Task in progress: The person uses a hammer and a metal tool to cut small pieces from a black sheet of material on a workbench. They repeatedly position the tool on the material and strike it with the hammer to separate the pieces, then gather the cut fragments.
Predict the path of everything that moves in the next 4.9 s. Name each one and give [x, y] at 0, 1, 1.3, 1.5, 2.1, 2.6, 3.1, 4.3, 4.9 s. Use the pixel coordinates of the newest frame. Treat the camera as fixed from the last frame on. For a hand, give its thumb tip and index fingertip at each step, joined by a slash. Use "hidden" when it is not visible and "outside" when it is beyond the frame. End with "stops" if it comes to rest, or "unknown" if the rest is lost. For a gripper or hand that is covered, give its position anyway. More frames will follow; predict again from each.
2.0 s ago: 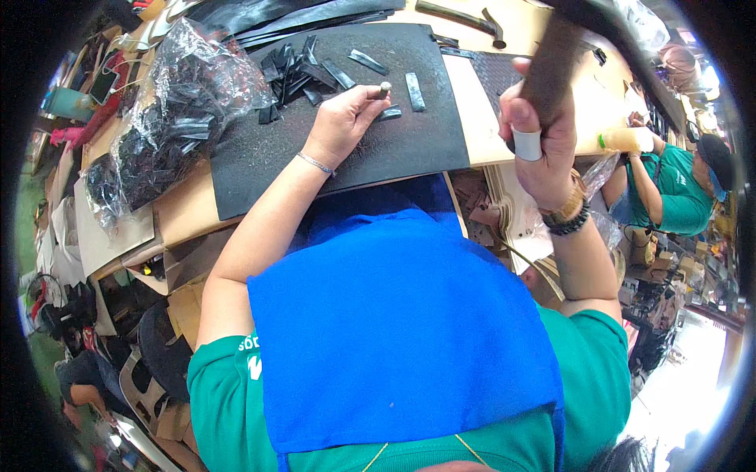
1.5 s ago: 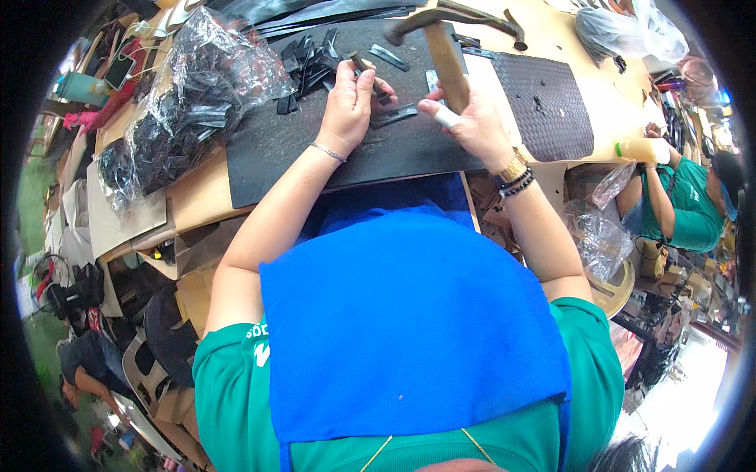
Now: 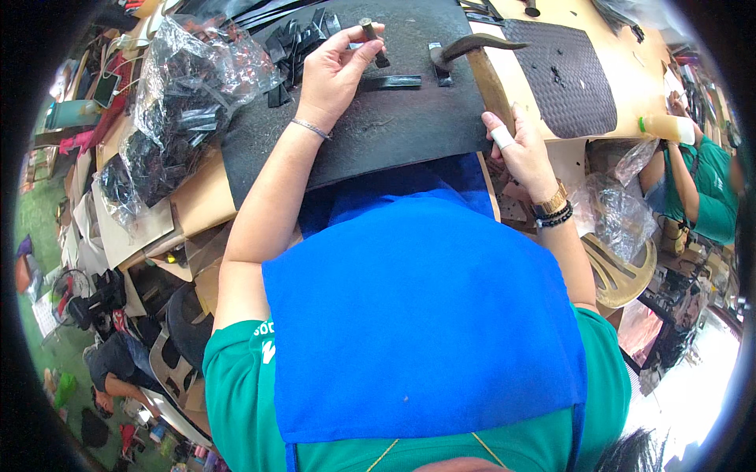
wooden-handled hammer: [484, 77] [490, 75] hidden [466, 41] [397, 32] [448, 10] [533, 13] [490, 86] [491, 82]
metal punch tool: [374, 42] [390, 53] [397, 53] [397, 57] [360, 40] [331, 46] hidden [397, 64] [404, 66]
small black strip: [391, 83] [391, 83] [391, 83] [391, 83] [410, 70] [419, 63] hidden hidden hidden
small black strip: hidden hidden hidden hidden hidden hidden [445, 65] [412, 88] [412, 88]
left hand: [378, 47]/[380, 30] [394, 67]/[397, 50] [401, 68]/[402, 52] [402, 69]/[402, 55] [363, 45]/[367, 41] [331, 33]/[346, 31] [436, 68]/[441, 57] [400, 75]/[402, 58] [406, 80]/[407, 63]
right hand: [482, 118]/[491, 111] [488, 112]/[492, 105] [644, 95]/[616, 13] [490, 92]/[491, 67] [401, 81]/[419, 61] [432, 53]/[447, 39] [510, 33]/[522, 40] [493, 124]/[506, 127] [496, 122]/[508, 121]

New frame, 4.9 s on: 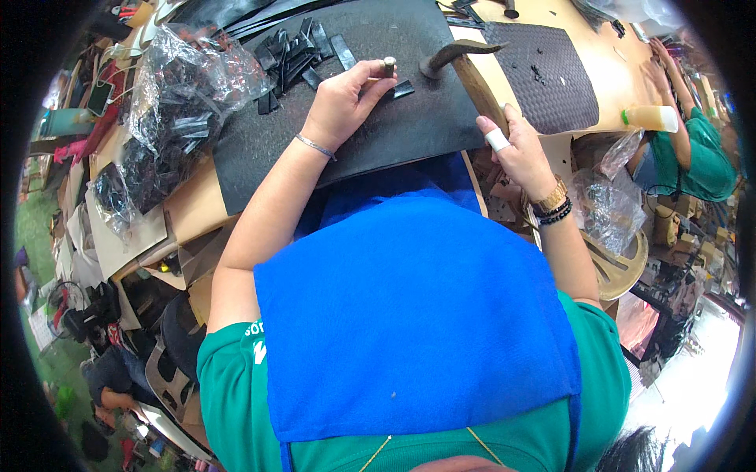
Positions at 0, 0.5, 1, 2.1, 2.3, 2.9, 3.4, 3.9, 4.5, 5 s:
wooden-handled hammer: [472, 83] hidden [445, 26] [440, 17] outside [505, 64] [511, 62] stops
metal punch tool: [389, 71] [395, 69] [382, 64] hidden hidden [351, 65] [330, 85] [340, 60] [357, 66] [363, 66]
small black strip: [397, 91] [397, 91] [397, 91] [417, 49] hidden hidden hidden hidden hidden hidden
small black strip: [343, 52] [343, 52] [343, 52] [347, 63] [352, 58] [342, 76] [332, 94] [377, 93] stops
left hand: [390, 84]/[391, 68] [393, 85]/[393, 68] [390, 80]/[383, 65] [331, 69]/[347, 58] [339, 58]/[350, 48] [359, 78]/[357, 66] [348, 89]/[331, 75] [342, 72]/[348, 58] [358, 73]/[354, 58] [367, 75]/[362, 60]
right hand: [479, 121]/[491, 120] [620, 80]/[599, 43] [433, 77]/[444, 58] [438, 61]/[446, 48] [481, 17]/[496, 17] [494, 93]/[498, 90] [497, 91]/[500, 87] stops

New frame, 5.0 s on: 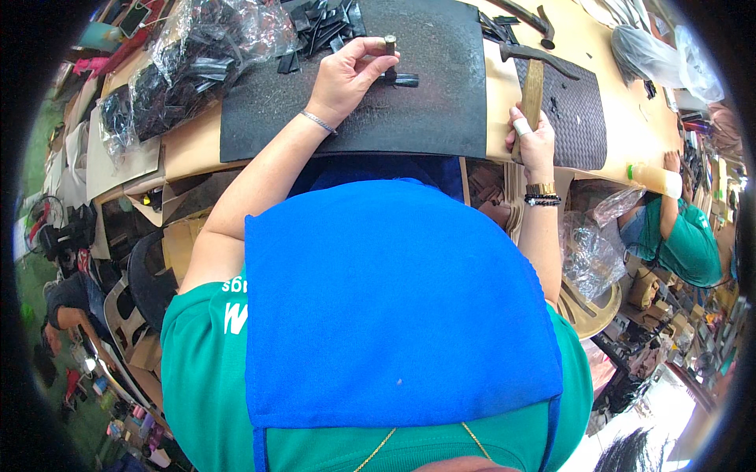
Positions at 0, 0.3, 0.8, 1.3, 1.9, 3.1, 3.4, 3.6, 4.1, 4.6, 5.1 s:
wooden-handled hammer: [533, 91] [532, 91] [533, 91] [543, 79] [712, 120] [435, 33] [524, 15] [535, 37] [520, 64] [526, 67] [529, 67]
metal punch tool: [390, 53] [392, 53] [394, 53] [399, 56] [406, 60] [330, 35] [315, 28] [309, 26] [345, 45] [347, 22] [367, 44]
small black strip: [396, 80] [396, 80] [396, 80] [396, 80] [396, 80] [409, 62] [491, 30] hidden hidden hidden hidden
left hand: [390, 62]/[391, 47] [393, 62]/[393, 48] [393, 63]/[396, 48] [400, 69]/[401, 52] [403, 73]/[406, 58] [342, 40]/[326, 23] [327, 33]/[314, 22] [317, 27]/[311, 20] [357, 52]/[349, 44] [347, 31]/[353, 20] [371, 53]/[372, 38]
right hand: [513, 109]/[515, 107] [512, 108]/[515, 107] [514, 109]/[515, 107] [524, 107]/[524, 105] [556, 87]/[562, 55] [426, 70]/[440, 62] [504, 39]/[526, 37] [511, 59]/[526, 66] [500, 83]/[509, 87] [506, 85]/[512, 87] [510, 85]/[513, 85]

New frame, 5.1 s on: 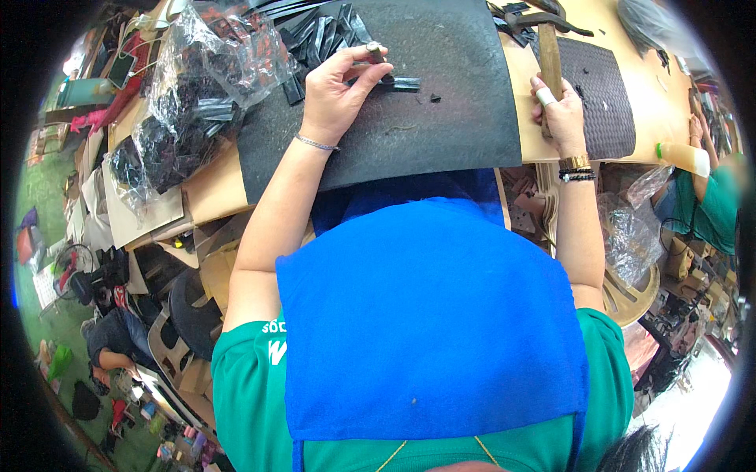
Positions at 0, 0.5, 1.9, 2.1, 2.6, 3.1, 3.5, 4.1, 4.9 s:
wooden-handled hammer: [549, 57] [550, 59] [419, 25] [408, 38] [452, 27] [433, 49] [433, 49] [448, 47] [506, 103]
metal punch tool: [378, 59] [384, 61] [391, 55] [338, 49] [367, 83] [385, 90] [386, 96] [383, 85] [414, 59]
small black strip: [396, 84] [396, 84] [396, 84] [387, 87] [393, 90] [405, 90] [410, 95] [414, 95] [431, 95]
left hand: [385, 69]/[382, 51] [393, 73]/[390, 53] [399, 70]/[390, 57] [344, 51]/[350, 45] [377, 90]/[374, 76] [386, 99]/[386, 87] [383, 102]/[390, 89] [395, 93]/[389, 81] [421, 75]/[420, 57]
right hand: [533, 79]/[536, 78] [533, 79]/[535, 77] [421, 76]/[439, 58] [419, 84]/[432, 65] [452, 61]/[469, 47] [413, 90]/[408, 75] [441, 83]/[436, 73] [472, 74]/[473, 45] [513, 143]/[523, 139]

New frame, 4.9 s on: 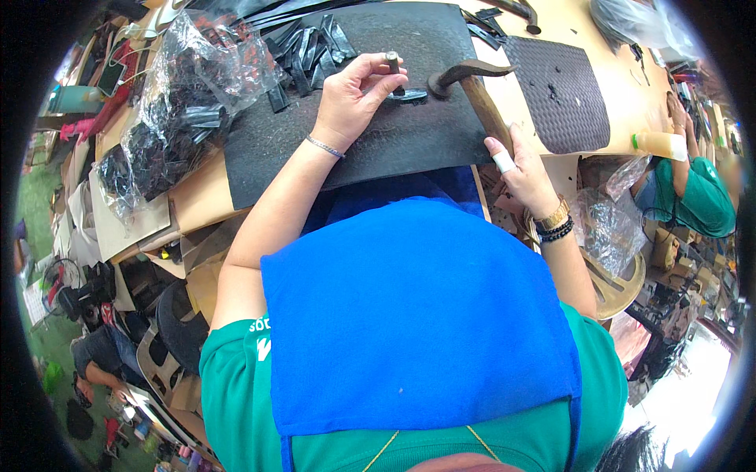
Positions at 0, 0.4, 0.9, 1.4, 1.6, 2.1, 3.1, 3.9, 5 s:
wooden-handled hammer: [481, 103] [481, 104] [497, 74] [700, 91] [470, 62] [411, 53] [488, 61] [472, 71] [483, 85]
metal punch tool: [392, 65] [398, 69] [404, 73] [408, 73] [406, 78] [305, 45] [363, 81] [382, 94] [378, 72]
right hand: [489, 141]/[499, 137] [487, 142]/[499, 138] [499, 122]/[505, 109] [596, 90]/[577, 60] [482, 107]/[483, 80] [420, 94]/[433, 75] [482, 95]/[489, 89] [470, 102]/[480, 96] [480, 118]/[489, 118]

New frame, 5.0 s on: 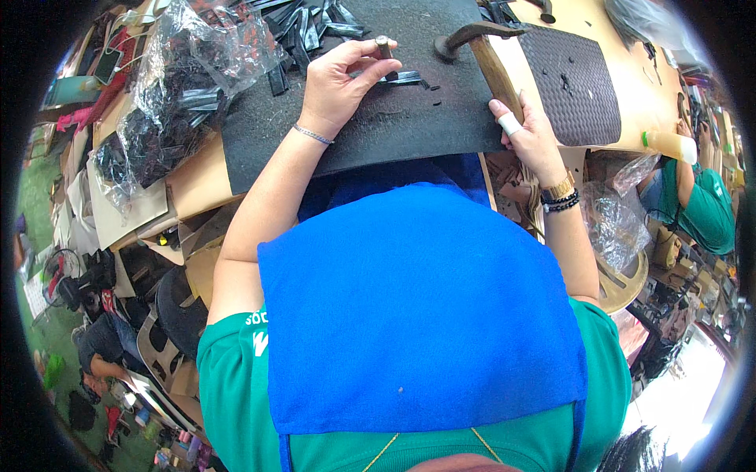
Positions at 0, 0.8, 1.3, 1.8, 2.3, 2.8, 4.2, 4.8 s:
wooden-handled hammer: [495, 71] [506, 53] hidden [451, 10] [399, 37] outside [491, 60] [522, 33]
metal punch tool: [385, 53] [395, 57] [398, 56] [398, 54] [304, 33] [333, 47] [394, 48] [402, 51]
small black strip: [398, 78] [398, 78] [398, 78] [398, 78] [392, 83] [463, 24] hidden hidden
small black strip: [340, 54] [340, 54] [340, 54] [340, 54] [340, 54] [351, 52] [407, 74] [407, 74]
left hand: [389, 66]/[392, 45] [400, 74]/[397, 51] [403, 73]/[400, 55] [407, 71]/[397, 56] [318, 40]/[317, 37] [335, 57]/[328, 48] [397, 61]/[396, 43] [408, 65]/[404, 48]
right hand: [491, 104]/[500, 105] [502, 100]/[505, 85] [636, 91]/[626, 42] [434, 64]/[452, 48] [412, 74]/[425, 55] [481, 36]/[490, 22] [486, 92]/[502, 102] [510, 86]/[510, 69]

